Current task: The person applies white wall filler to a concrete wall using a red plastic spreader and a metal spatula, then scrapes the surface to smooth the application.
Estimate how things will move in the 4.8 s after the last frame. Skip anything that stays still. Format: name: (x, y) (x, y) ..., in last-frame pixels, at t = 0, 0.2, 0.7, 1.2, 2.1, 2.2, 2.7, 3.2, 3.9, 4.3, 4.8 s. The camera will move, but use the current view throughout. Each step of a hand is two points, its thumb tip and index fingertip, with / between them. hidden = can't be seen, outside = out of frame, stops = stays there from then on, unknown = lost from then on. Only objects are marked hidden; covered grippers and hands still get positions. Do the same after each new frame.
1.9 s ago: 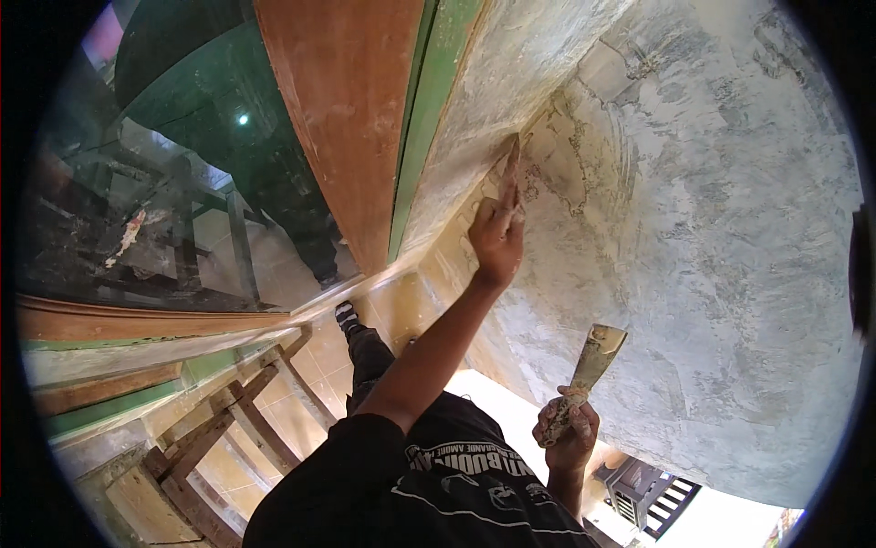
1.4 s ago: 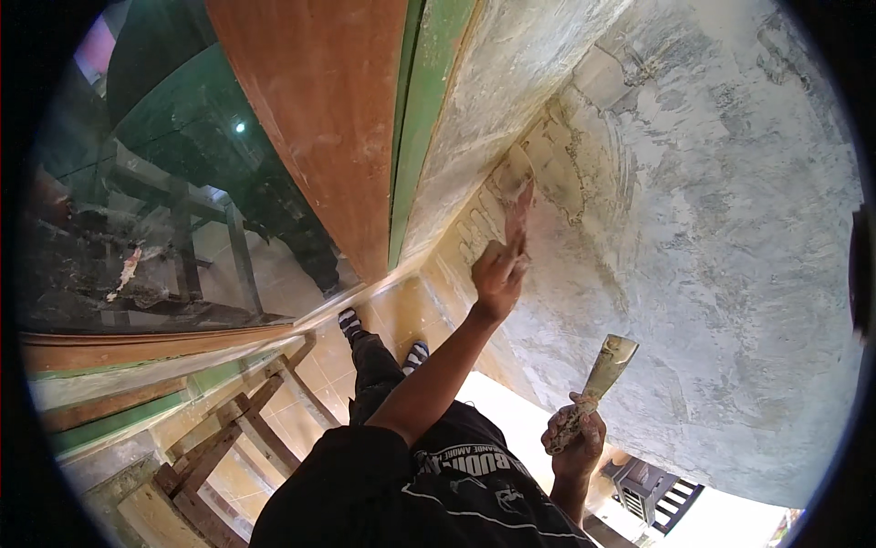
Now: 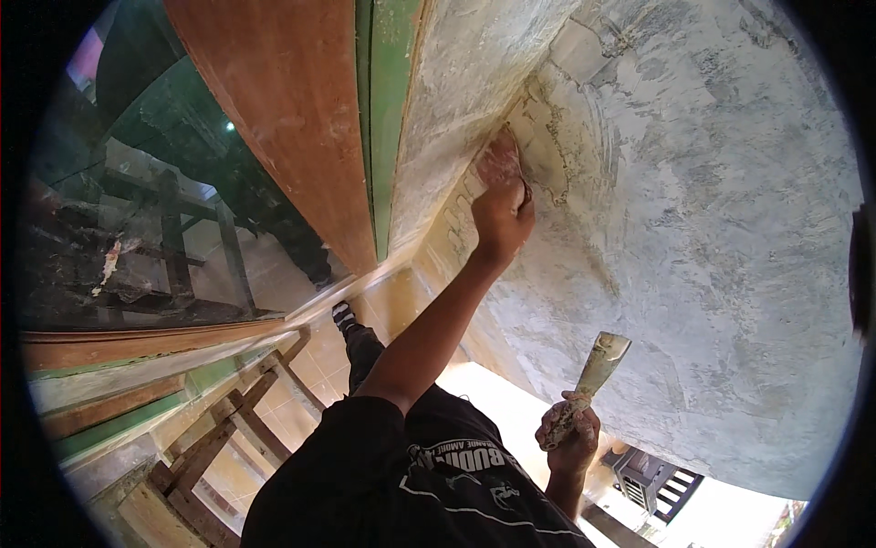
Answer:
red plastic spreader: (501, 164) (507, 194) (524, 224) (543, 251) (468, 377) (457, 381) (421, 337) (443, 367) (455, 411) (470, 416) (464, 400)
metal spatula: (587, 385) (587, 385) (589, 387) (592, 389) (528, 342) (511, 349) (532, 387) (501, 396) (517, 389) (521, 356) (516, 374)
left hand: (524, 193)/(516, 203) (528, 221)/(517, 237) (545, 253)/(536, 265) (557, 293)/(545, 304) (433, 353)/(457, 344) (421, 355)/(445, 342) (380, 352)/(390, 316) (390, 394)/(383, 354) (414, 428)/(424, 408) (412, 424)/(435, 388) (405, 388)/(439, 363)
right hand: (582, 415)/(565, 393) (582, 416)/(565, 393) (582, 416)/(565, 394) (584, 419)/(567, 397) (536, 370)/(548, 344) (528, 374)/(541, 348) (561, 409)/(531, 417) (528, 419)/(507, 431) (544, 414)/(512, 430) (512, 400)/(499, 381) (512, 411)/(490, 395)

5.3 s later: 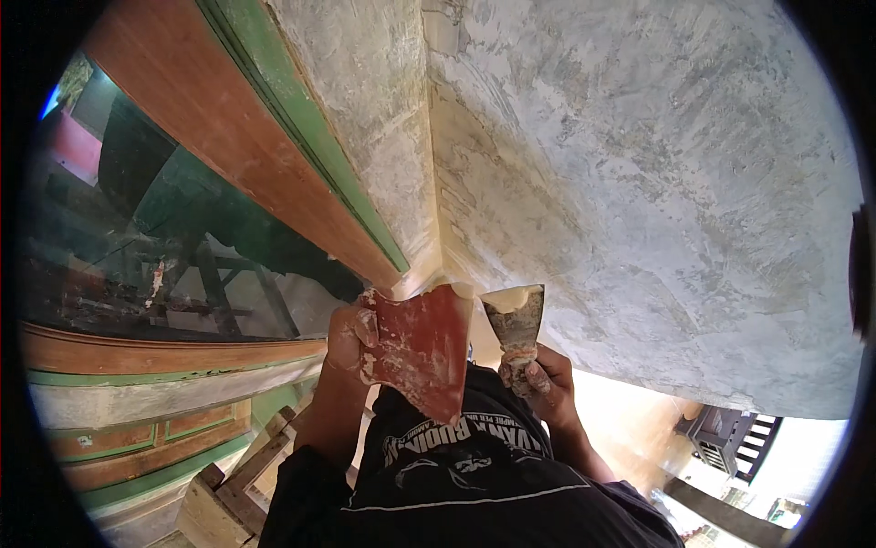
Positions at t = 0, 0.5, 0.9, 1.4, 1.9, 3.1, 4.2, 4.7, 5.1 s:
red plastic spreader: (422, 347) (419, 218) (436, 131) (458, 125) (444, 108) (466, 135) (496, 253) (449, 269) (444, 287)
metal spatula: (517, 336) (545, 324) (570, 324) (569, 316) (577, 314) (595, 327) (563, 327) (535, 338) (520, 323)
left hand: (373, 321)/(394, 298) (394, 238)/(387, 235) (451, 156)/(440, 179) (475, 150)/(467, 166) (479, 140)/(469, 144) (501, 170)/(498, 177) (460, 261)/(453, 243) (403, 283)/(397, 270) (399, 297)/(390, 303)
right hand: (533, 365)/(504, 358) (553, 357)/(529, 347) (572, 355)/(552, 344) (574, 345)/(551, 335) (580, 347)/(557, 335) (596, 362)/(573, 345) (585, 355)/(561, 363) (560, 359)/(534, 367) (549, 350)/(522, 362)

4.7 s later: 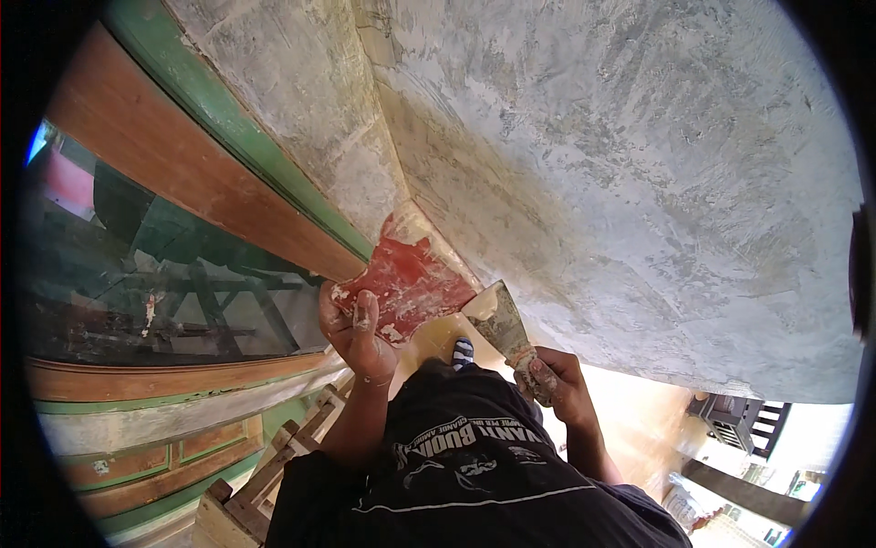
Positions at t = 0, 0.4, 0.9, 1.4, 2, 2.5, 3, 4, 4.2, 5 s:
red plastic spreader: (408, 278) (400, 296) (412, 341) (384, 362) (371, 385) (359, 355) (439, 359) (440, 330) (441, 348) (412, 339)
metal spatula: (508, 337) (489, 324) (481, 305) (446, 342) (467, 357) (472, 374) (524, 331) (502, 319) (503, 312) (530, 327)
left hand: (363, 296)/(359, 283) (357, 310)/(352, 317) (374, 338)/(374, 332) (359, 356)/(351, 352) (341, 369)/(352, 352) (333, 362)/(333, 342) (405, 348)/(410, 331) (416, 335)/(417, 312) (412, 339)/(415, 318) (378, 318)/(395, 311)
right hand: (535, 357)/(512, 367) (519, 349)/(496, 363) (514, 342)/(484, 353) (475, 376)/(461, 397) (495, 374)/(488, 354) (495, 401)/(487, 401) (519, 347)/(516, 326) (520, 345)/(512, 357) (518, 341)/(507, 351) (538, 352)/(537, 327)

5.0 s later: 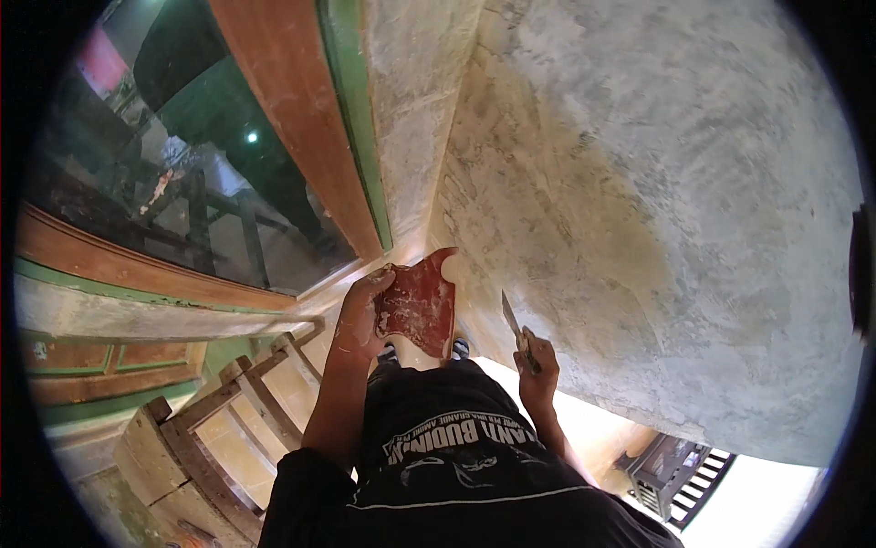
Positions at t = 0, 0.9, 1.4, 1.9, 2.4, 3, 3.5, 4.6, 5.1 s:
red plastic spreader: (418, 304) (435, 219) (432, 243) (420, 251) (414, 287) (424, 286) (439, 267) (437, 257) (447, 255)
metal spatula: (517, 330) (540, 392) (538, 397) (543, 395) (503, 410) (501, 405) (505, 408) stops
left hand: (393, 274)/(409, 273) (434, 235)/(429, 224) (425, 260)/(421, 252) (414, 268)/(413, 261) (398, 299)/(400, 292) (411, 300)/(413, 293) (423, 277)/(424, 269) (429, 271)/(427, 263) (433, 270)/(432, 263)
right hand: (518, 355)/(525, 331) (539, 413)/(540, 393) (539, 419)/(540, 397) (542, 414)/(540, 398) (499, 421)/(494, 421) (496, 416)/(493, 414) (501, 417)/(499, 416) (504, 427)/(502, 427) (502, 425)/(501, 425)

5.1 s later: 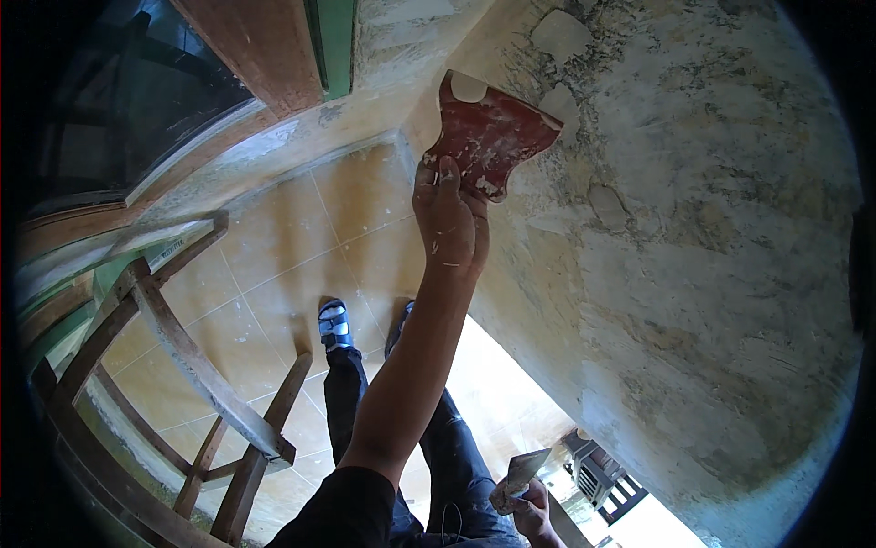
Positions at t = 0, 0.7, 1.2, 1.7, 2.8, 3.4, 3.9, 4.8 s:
red plastic spreader: (490, 134) (418, 183) (464, 243) (502, 228) (570, 334) (548, 355) (568, 407) (592, 348)
metal spatula: (521, 477) (526, 482) (525, 485) (522, 503) (567, 511) (568, 515) (574, 514) (569, 522)
left hand: (444, 159)/(445, 142) (373, 202)/(380, 187) (423, 247)/(432, 236) (475, 250)/(480, 236) (575, 383)/(577, 364) (550, 400)/(547, 383) (567, 437)/(577, 425) (594, 401)/(607, 389)
right hand: (510, 501)/(504, 491) (516, 511)/(504, 495) (518, 514)/(505, 495) (511, 528)/(497, 519) (557, 535)/(549, 525) (558, 538)/(553, 532) (565, 536)/(559, 525) (558, 544)/(552, 536)

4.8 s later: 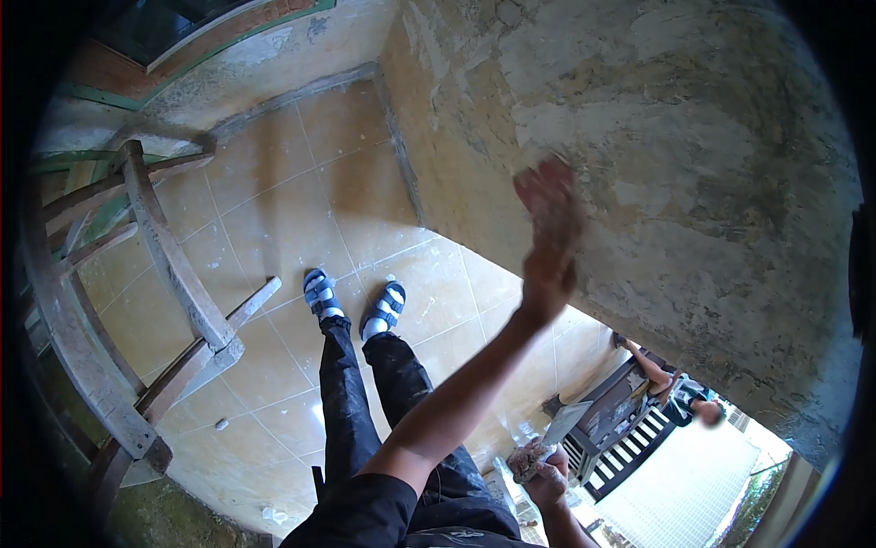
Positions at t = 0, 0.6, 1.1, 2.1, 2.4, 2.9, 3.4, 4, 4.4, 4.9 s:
red plastic spreader: (549, 195) (555, 192) (475, 318) outside hidden hidden hidden hidden hidden hidden
metal spatula: (552, 434) (553, 440) (554, 423) (539, 500) hidden hidden hidden hidden hidden hidden
left hand: (560, 250)/(568, 216) (565, 253)/(577, 215) (416, 347)/(418, 333) unknown
right hand: (539, 466)/(532, 456) (539, 470)/(532, 459) (569, 445)/(533, 444) (542, 524)/(537, 505) unknown

